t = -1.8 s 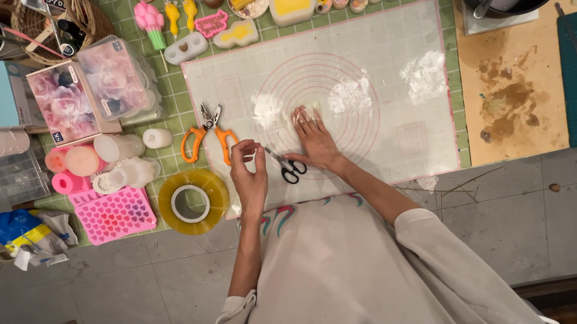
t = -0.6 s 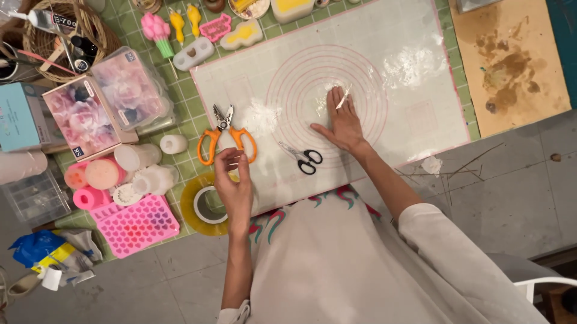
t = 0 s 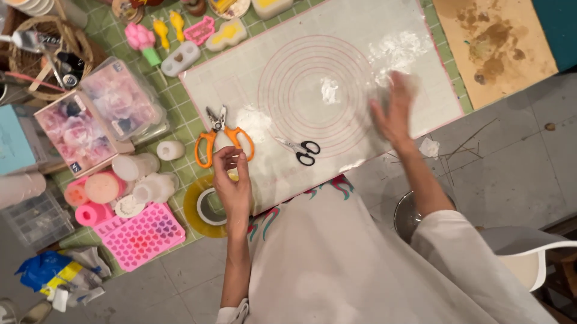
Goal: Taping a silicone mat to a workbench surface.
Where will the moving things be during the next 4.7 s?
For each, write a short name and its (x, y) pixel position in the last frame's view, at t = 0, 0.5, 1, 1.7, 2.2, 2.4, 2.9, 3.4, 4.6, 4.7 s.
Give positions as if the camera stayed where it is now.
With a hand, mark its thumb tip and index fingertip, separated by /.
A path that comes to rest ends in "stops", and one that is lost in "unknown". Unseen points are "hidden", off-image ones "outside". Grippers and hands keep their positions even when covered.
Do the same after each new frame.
piece of clear tape: (402, 86) (362, 112) (316, 128) (420, 106) (404, 117) (394, 121) (413, 118) (468, 114) (498, 114) (489, 107)
left hand: (242, 154)/(234, 150) (242, 158)/(233, 153) (239, 156)/(233, 151) (231, 166)/(223, 160) (244, 161)/(238, 157) (244, 163)/(237, 158) (249, 164)/(242, 157) (235, 166)/(228, 159) (236, 158)/(228, 151) (239, 158)/(232, 152)
right hand: (368, 100)/(389, 72) (328, 134)/(360, 103) (295, 167)/(303, 130) (422, 101)/(428, 86) (365, 138)/(395, 110) (365, 146)/(390, 116) (374, 140)/(404, 116) (482, 115)/(477, 106) (488, 123)/(513, 106) (484, 114)/(499, 95)

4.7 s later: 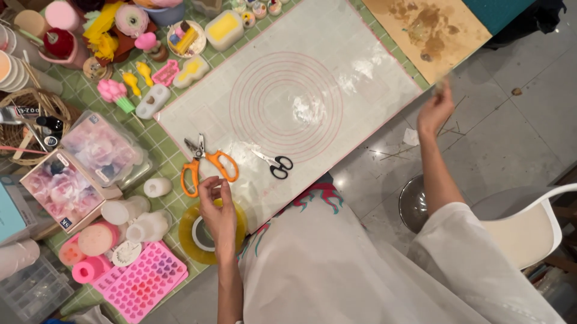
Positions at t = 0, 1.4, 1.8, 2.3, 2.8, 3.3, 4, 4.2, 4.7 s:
orange-handled shears: (205, 165) (205, 165) (205, 165) (205, 165) (205, 165) (198, 174) (159, 193) stops
small black-handled scissors: (275, 164) (275, 164) (275, 164) (275, 164) (275, 164) (275, 164) (285, 172) (269, 169) (274, 186)
piece of clear tape: (442, 88) (365, 37) (357, 52) (346, 71) (334, 92) (315, 100) (308, 101) (308, 96) (295, 87)
left hand: (225, 183)/(217, 179) (246, 164)/(237, 165) (130, 226)/(146, 228) (13, 198)/(17, 197) (85, 172)/(85, 168) (226, 176)/(183, 167) (286, 180)/(282, 156) (281, 176)/(275, 157) (275, 191)/(275, 178)
right hand: (440, 96)/(446, 76) (330, 45)/(359, 26) unknown

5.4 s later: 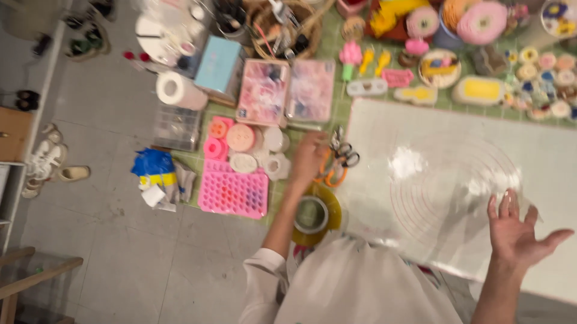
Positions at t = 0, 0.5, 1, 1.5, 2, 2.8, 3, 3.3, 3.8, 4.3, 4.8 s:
piece of clear tape: (514, 203) (520, 211) (511, 209) (514, 232) (516, 261) (520, 235) (515, 252) (518, 263) (499, 220) (526, 240) (502, 161)
metal tweezers: hidden hidden hidden hidden hidden hidden hidden outside (460, 155) (458, 150) (443, 152)
left hand: (324, 145)/(322, 134) (293, 198)/(278, 184) (293, 188)/(285, 169) outside outside (275, 10)/(276, 9) (276, 33)/(275, 37) (291, 7)/(285, 9) (444, 165)/(438, 163) (448, 162)/(443, 164) (437, 166)/(432, 169)
right hand: (570, 234)/(532, 206) outside/(541, 213) (568, 246)/(532, 211) (576, 277)/(537, 239) outside/(538, 275) outside/(540, 243) outside/(544, 257) outside/(542, 271) (565, 247)/(524, 214) outside/(545, 226) (478, 173)/(497, 146)

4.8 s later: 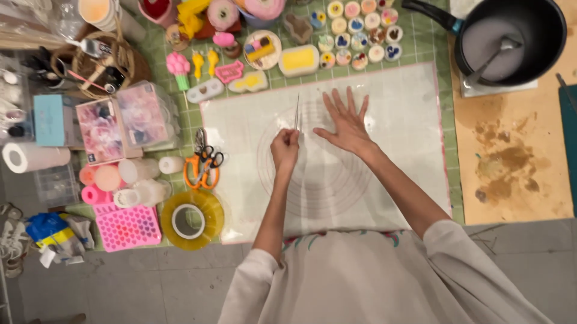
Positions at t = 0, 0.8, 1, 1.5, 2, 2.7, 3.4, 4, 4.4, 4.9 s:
piece of clear tape: (337, 104) (345, 81) (363, 97) (378, 99) (361, 86) (353, 87) (386, 99) (381, 89) (377, 95) (378, 95)
metal tweezers: (298, 113) (302, 109) (316, 105) (331, 98) (331, 99) (338, 106) (324, 94) (344, 102) (347, 103) (356, 110)
left hand: (297, 130)/(296, 133) (300, 128)/(298, 130) (312, 119)/(308, 121) (324, 115)/(321, 118) (324, 116)/(322, 118) (333, 123)/(332, 121) (320, 111)/(318, 118) (337, 117)/(334, 122) (341, 118)/(338, 125) (347, 124)/(347, 128)
right hand: (317, 127)/(330, 91) (335, 88)/(343, 63) (385, 91)/(378, 76) (381, 101)/(404, 81) (351, 108)/(374, 65) (361, 95)/(383, 74) (399, 109)/(419, 97) (378, 105)/(414, 72) (382, 105)/(416, 79) (387, 104)/(414, 84)

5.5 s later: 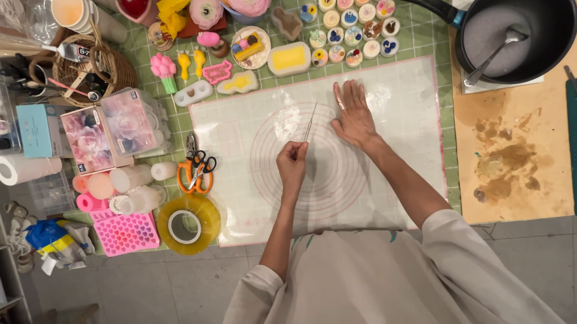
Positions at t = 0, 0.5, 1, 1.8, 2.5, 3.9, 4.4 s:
piece of clear tape: (350, 93) (365, 87) (359, 90) (376, 110) (366, 114) (372, 116) (420, 134)
metal tweezers: (310, 123) (300, 129) (318, 132) (331, 124) (332, 127) (353, 142) (345, 148)
left hand: (306, 146)/(306, 151) (297, 150)/(298, 154) (313, 151)/(312, 156) (324, 141)/(322, 147) (325, 142)/(323, 148) (345, 155)/(341, 158) (333, 160)/(329, 165)
right hand: (335, 121)/(342, 83) (365, 99)/(399, 64) (362, 93)/(381, 64) (390, 121)/(416, 103) (367, 121)/(395, 93) (393, 115)/(376, 103) (428, 136)/(427, 119)

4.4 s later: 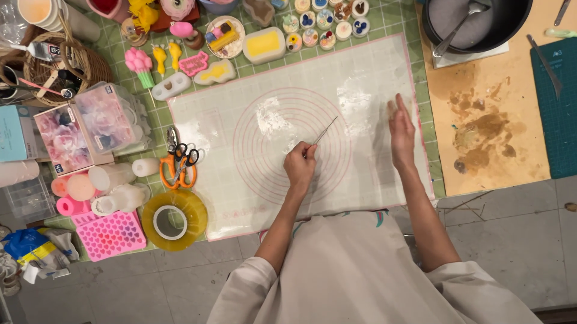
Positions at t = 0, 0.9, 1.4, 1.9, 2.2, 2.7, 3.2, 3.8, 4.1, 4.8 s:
piece of clear tape: (395, 110) (375, 108) (359, 108) (371, 109) (378, 122) (351, 127) (338, 124) (328, 127) (348, 122) (329, 130)
metal tweezers: (325, 131) (331, 123) (339, 128) (331, 137) (304, 143) (309, 140) (300, 141) (285, 140) (288, 144) (279, 164)
left hand: (314, 144)/(310, 150) (322, 135)/(319, 142) (332, 137)/(329, 141) (316, 149)/(314, 154) (294, 157)/(291, 161) (300, 155)/(299, 161) (295, 153)/(296, 157) (280, 157)/(283, 162) (281, 161)/(282, 165) (273, 179)/(272, 185)
right hand: (403, 110)/(401, 95) (363, 113)/(361, 100) (376, 102)/(363, 93) (394, 102)/(380, 90) (409, 112)/(403, 97) (371, 122)/(377, 107) (344, 123)/(367, 107) (326, 133)/(339, 112) (358, 124)/(369, 110) (342, 134)/(346, 119)

